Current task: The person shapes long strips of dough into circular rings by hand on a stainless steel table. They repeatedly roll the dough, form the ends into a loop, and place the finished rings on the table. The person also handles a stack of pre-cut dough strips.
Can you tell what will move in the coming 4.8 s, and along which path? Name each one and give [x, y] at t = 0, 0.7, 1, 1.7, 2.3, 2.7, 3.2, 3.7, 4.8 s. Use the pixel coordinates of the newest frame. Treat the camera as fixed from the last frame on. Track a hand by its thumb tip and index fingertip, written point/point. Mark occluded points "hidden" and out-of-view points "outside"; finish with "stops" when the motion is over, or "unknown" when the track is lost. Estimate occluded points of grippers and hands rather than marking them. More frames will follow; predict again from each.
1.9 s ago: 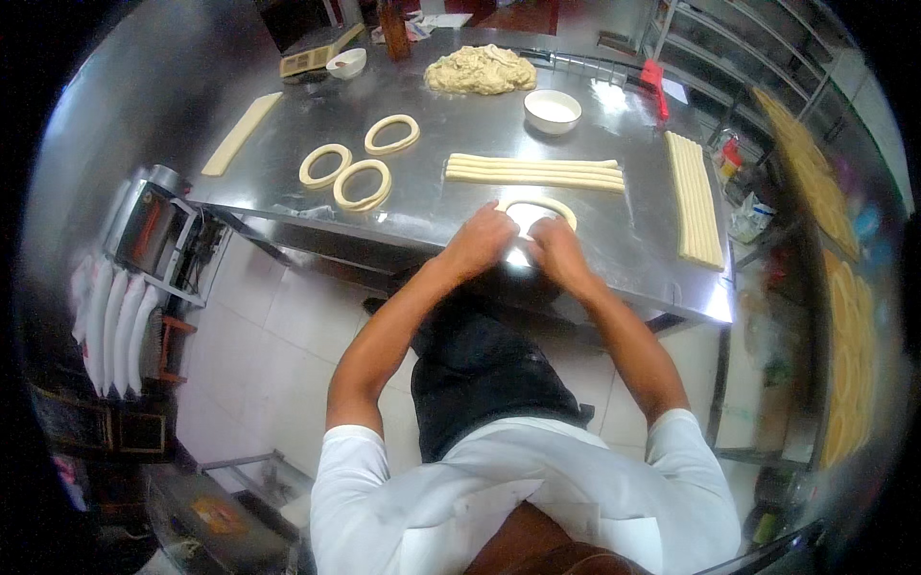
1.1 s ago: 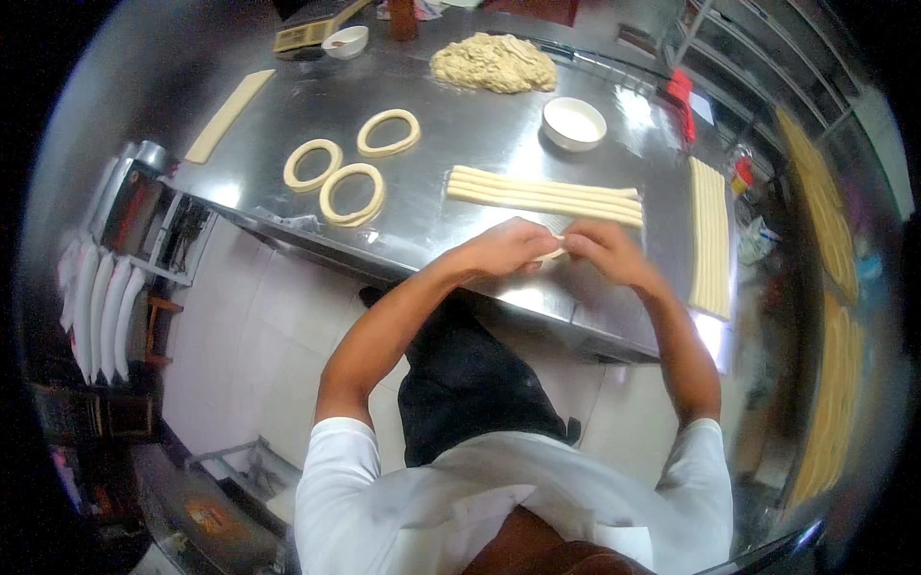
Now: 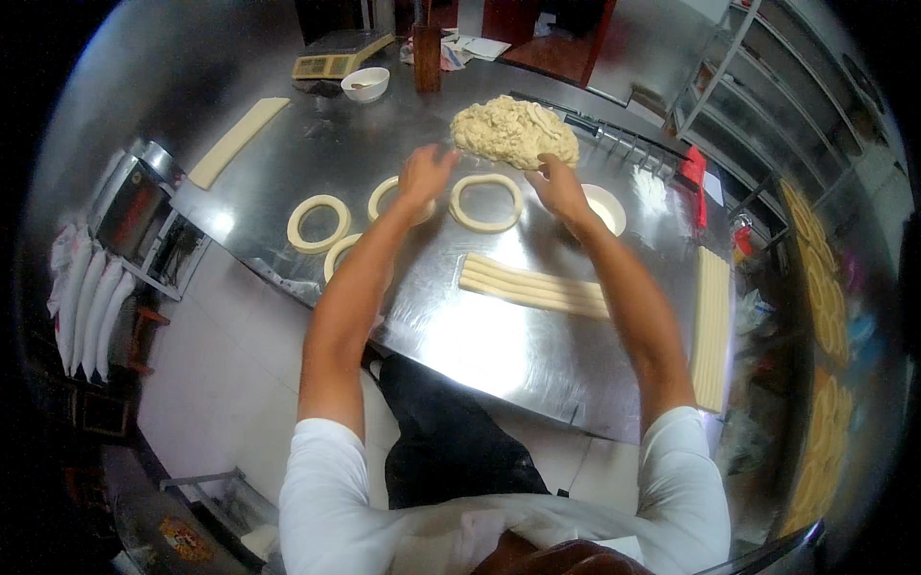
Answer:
dough ring: [399, 201] [399, 201] [399, 201] [399, 203] [414, 195] [426, 209] [434, 207] [405, 189] [393, 183]
left hand: [463, 160]/[448, 153] [480, 223]/[475, 212] [482, 210]/[467, 194] [402, 238]/[395, 225] [422, 196]/[417, 207] [404, 158]/[413, 195] [404, 154]/[415, 191] [384, 155]/[388, 167] [352, 272]/[347, 245]
right hand: [531, 173]/[537, 166] [522, 218]/[518, 215] [511, 224]/[502, 216] [434, 221]/[425, 206] [422, 186]/[425, 189] [444, 164]/[442, 176] [460, 157]/[452, 169] [425, 140]/[419, 151] [480, 261]/[474, 240]

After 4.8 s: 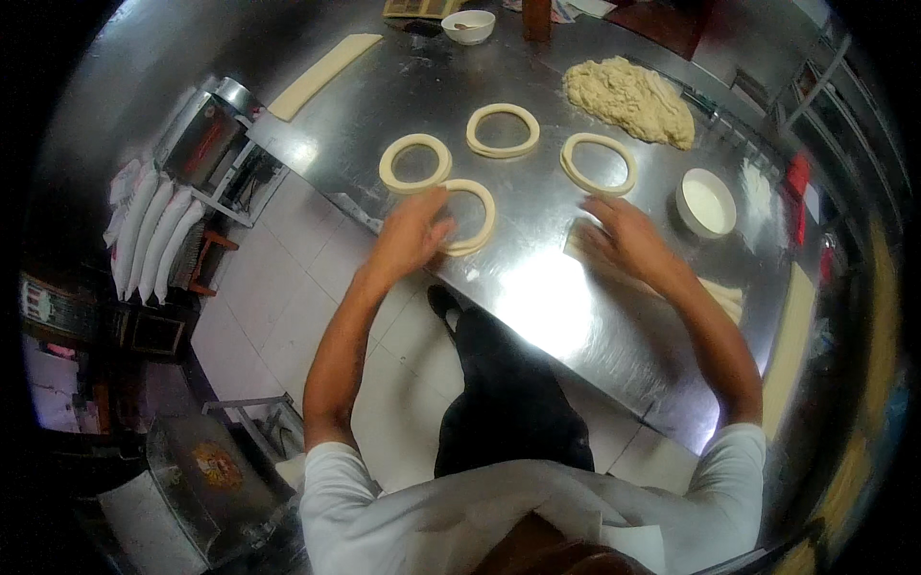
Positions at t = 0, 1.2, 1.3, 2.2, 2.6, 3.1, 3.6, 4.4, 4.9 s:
length of dough: [633, 285] [651, 275] [654, 273] [658, 281] [655, 278] [650, 296] [633, 307] [652, 285] [653, 291]
left hand: [453, 218]/[450, 189] [575, 260]/[577, 224] [591, 268]/[598, 231] [570, 256]/[570, 220] [570, 292]/[590, 241] [580, 299]/[586, 266] [620, 311]/[615, 300] [588, 276]/[570, 264] [551, 319]/[582, 313]
right hand: [592, 229]/[589, 206] [679, 311]/[706, 294] [673, 307]/[702, 283] [693, 324]/[717, 297] [681, 337]/[711, 293] [696, 355]/[706, 336] [641, 327]/[651, 319] [696, 338]/[707, 338] [668, 389]/[670, 367]

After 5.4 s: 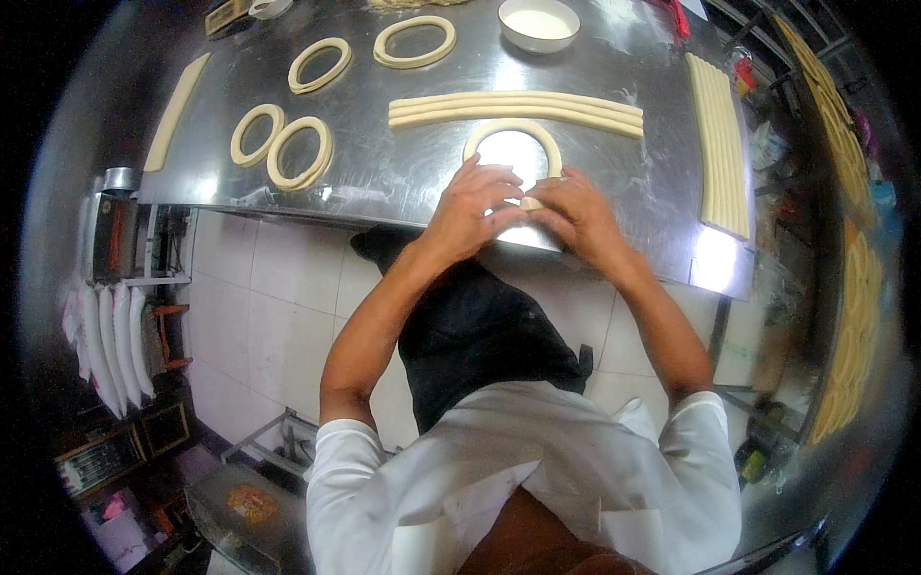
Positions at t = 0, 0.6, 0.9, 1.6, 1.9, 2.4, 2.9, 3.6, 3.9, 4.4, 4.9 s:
length of dough: [512, 162] [519, 165] [518, 164] [518, 163] [517, 164] [516, 166] [517, 167] [525, 168] [568, 150] [483, 176] [484, 174]
left hand: [518, 218]/[520, 192] [505, 213]/[506, 194] [503, 204]/[507, 192] [509, 202]/[509, 194] [508, 212]/[513, 200] [499, 213]/[503, 196] [510, 219]/[511, 201] [536, 215]/[523, 209] [563, 201]/[557, 192] [478, 215]/[470, 199] [484, 208]/[483, 198]
right hand: [535, 215]/[533, 195] [523, 219]/[524, 197] [536, 219]/[536, 202] [528, 211]/[534, 200] [527, 214]/[530, 201] [526, 209]/[530, 198] [529, 222]/[534, 203] [535, 148]/[548, 133] [555, 108]/[570, 98] [524, 217]/[513, 192] [505, 211]/[505, 198]

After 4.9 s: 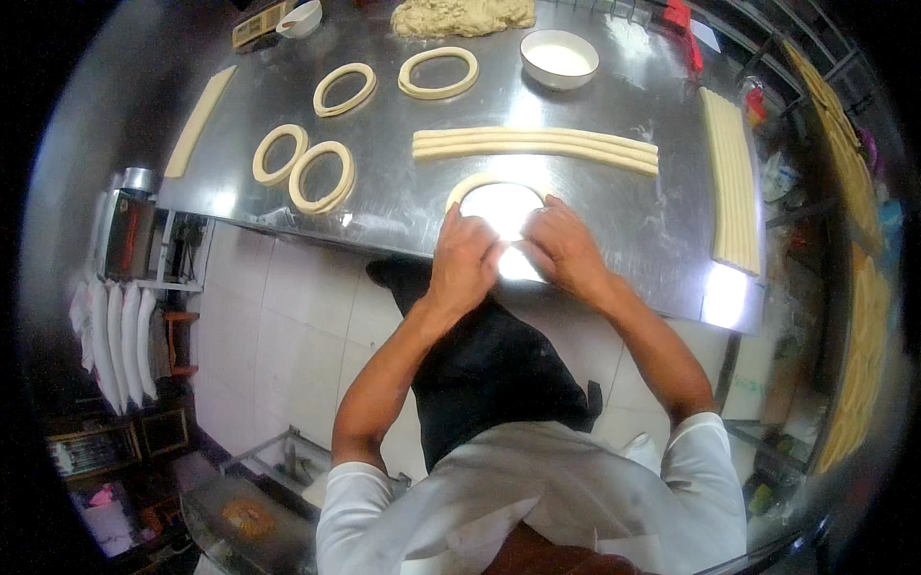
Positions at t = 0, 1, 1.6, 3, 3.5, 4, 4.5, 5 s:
length of dough: [502, 210] [497, 212] [496, 215] [503, 215] [504, 210] [451, 165] [374, 123] [375, 118]
left hand: [501, 244]/[500, 233] [501, 250]/[500, 236] [509, 254]/[507, 238] [518, 261]/[518, 246] [523, 242]/[497, 201] [427, 160]/[429, 156] [367, 122]/[361, 111] [414, 142]/[411, 122]
right hand: [522, 248]/[523, 235] [522, 253]/[518, 239] [527, 257]/[526, 237] [547, 207]/[560, 186] [544, 182]/[547, 168] [488, 130]/[480, 108] [421, 87]/[422, 70] [584, 160]/[582, 141]

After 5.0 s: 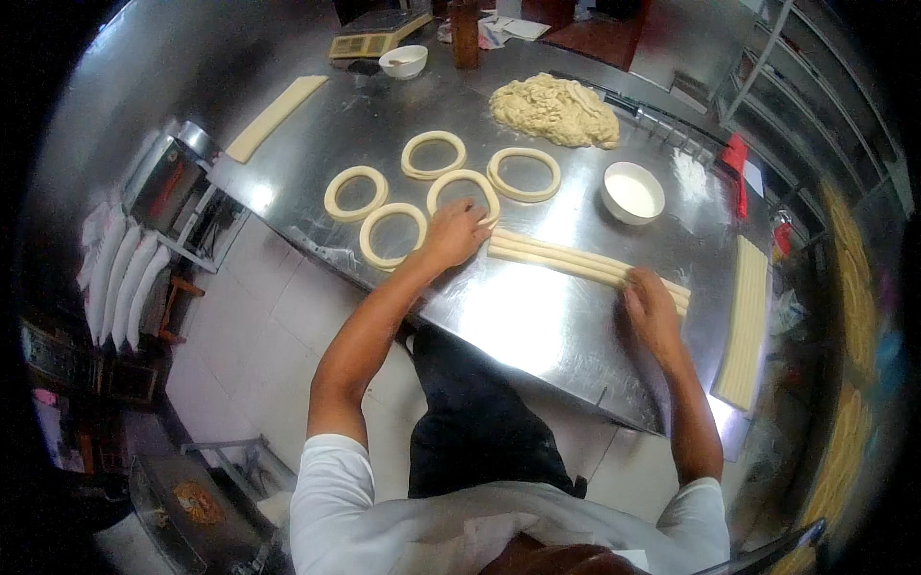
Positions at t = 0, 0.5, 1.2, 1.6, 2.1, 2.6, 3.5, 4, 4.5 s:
length of dough: [583, 272] [588, 273] [595, 276] [590, 275] [596, 315] [583, 326] [597, 286] [595, 289] [587, 317]
left hand: [485, 231]/[486, 211] [476, 227]/[478, 211] [484, 206]/[486, 196] [498, 242]/[496, 224] [522, 291]/[530, 259] [553, 321]/[561, 295] [502, 274]/[490, 264] [513, 326]/[533, 311] [571, 358]/[577, 338]
right hand: [628, 292]/[631, 274] [651, 329]/[659, 303] [651, 320]/[662, 302] [651, 320]/[660, 308] [656, 377]/[655, 359] [599, 354]/[617, 332] [646, 330]/[656, 329] [611, 364]/[599, 346] [589, 359]/[591, 344]

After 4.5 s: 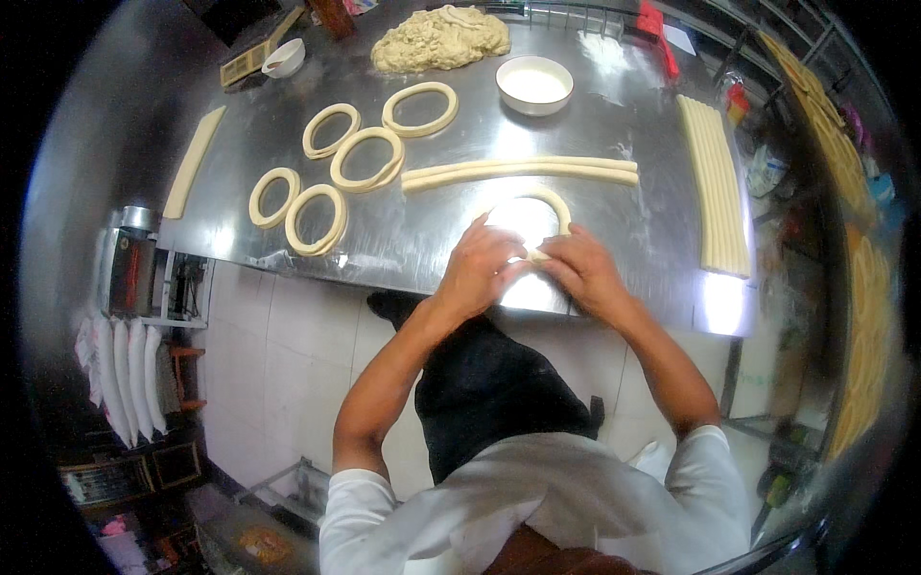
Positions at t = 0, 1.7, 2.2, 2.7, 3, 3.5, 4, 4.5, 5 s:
length of dough: [522, 224] [526, 230] [526, 230] [528, 230] [530, 229] [530, 230] [532, 234] [542, 220] [508, 237]
left hand: [524, 272]/[522, 250] [517, 270]/[516, 259] [519, 275]/[524, 263] [523, 280]/[521, 260] [527, 285]/[523, 264] [518, 276]/[519, 264] [536, 276]/[533, 264] [543, 261]/[536, 254] [494, 271]/[493, 257]
right hand: [543, 268]/[541, 252] [540, 275]/[545, 264] [534, 275]/[539, 263] [539, 276]/[535, 263] [540, 279]/[542, 263] [537, 279]/[536, 261] [555, 233]/[574, 204] [545, 164]/[551, 147] [518, 276]/[522, 262]

